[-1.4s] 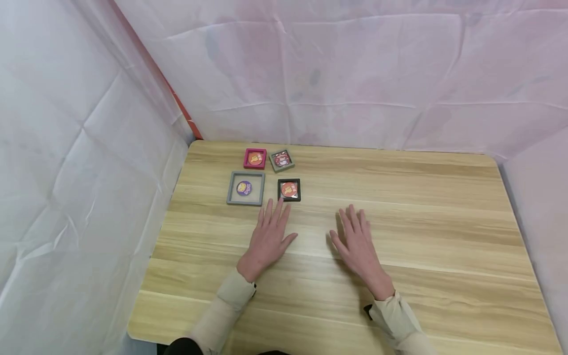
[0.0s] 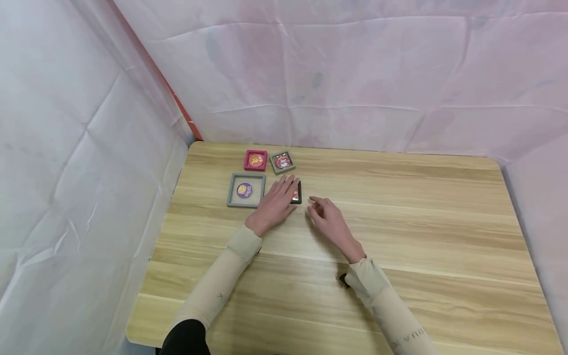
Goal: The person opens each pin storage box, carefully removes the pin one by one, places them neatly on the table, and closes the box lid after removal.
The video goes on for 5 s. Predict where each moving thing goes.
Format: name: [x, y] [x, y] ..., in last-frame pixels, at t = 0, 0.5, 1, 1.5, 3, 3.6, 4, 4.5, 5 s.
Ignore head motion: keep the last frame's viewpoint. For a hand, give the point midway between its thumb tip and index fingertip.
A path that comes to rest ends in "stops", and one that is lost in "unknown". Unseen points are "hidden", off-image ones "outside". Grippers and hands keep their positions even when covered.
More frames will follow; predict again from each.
small black pin box: [295, 193] [295, 193] [295, 196] [296, 202] [295, 216] stops
round orange pin: [296, 194] [296, 195] [296, 200] [298, 205] [293, 216] stops
left hand: [306, 193] [307, 191] [308, 194] [309, 200] [308, 215] [312, 220] stops
right hand: [318, 204] [316, 200] [312, 199] [313, 200] [311, 209] [312, 213] stops

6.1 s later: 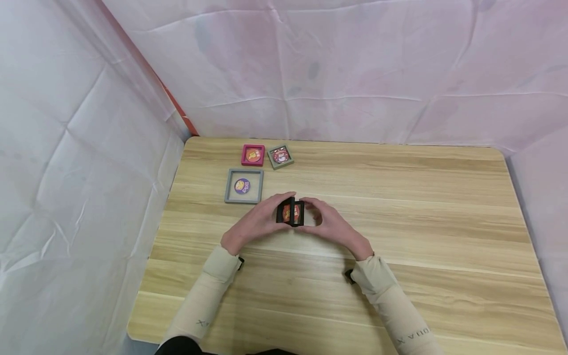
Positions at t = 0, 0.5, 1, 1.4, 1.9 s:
left hand: [301, 212] [289, 209] [281, 208] stops

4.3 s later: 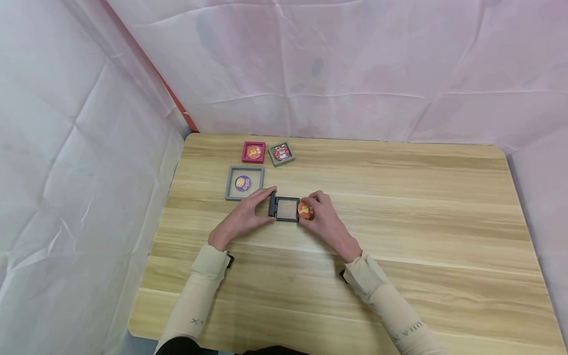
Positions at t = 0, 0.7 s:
round orange pin: [305, 210] [322, 212]
right hand: [310, 211] [327, 212]

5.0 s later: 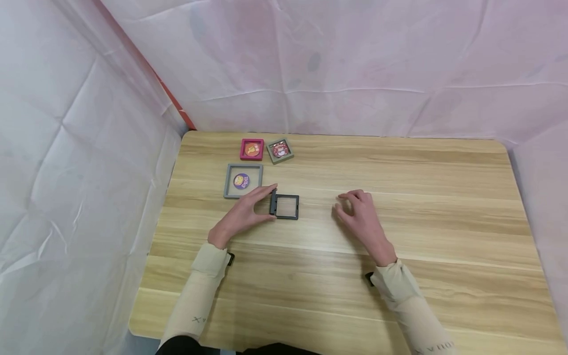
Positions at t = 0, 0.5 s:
right hand: [348, 203] [334, 204]

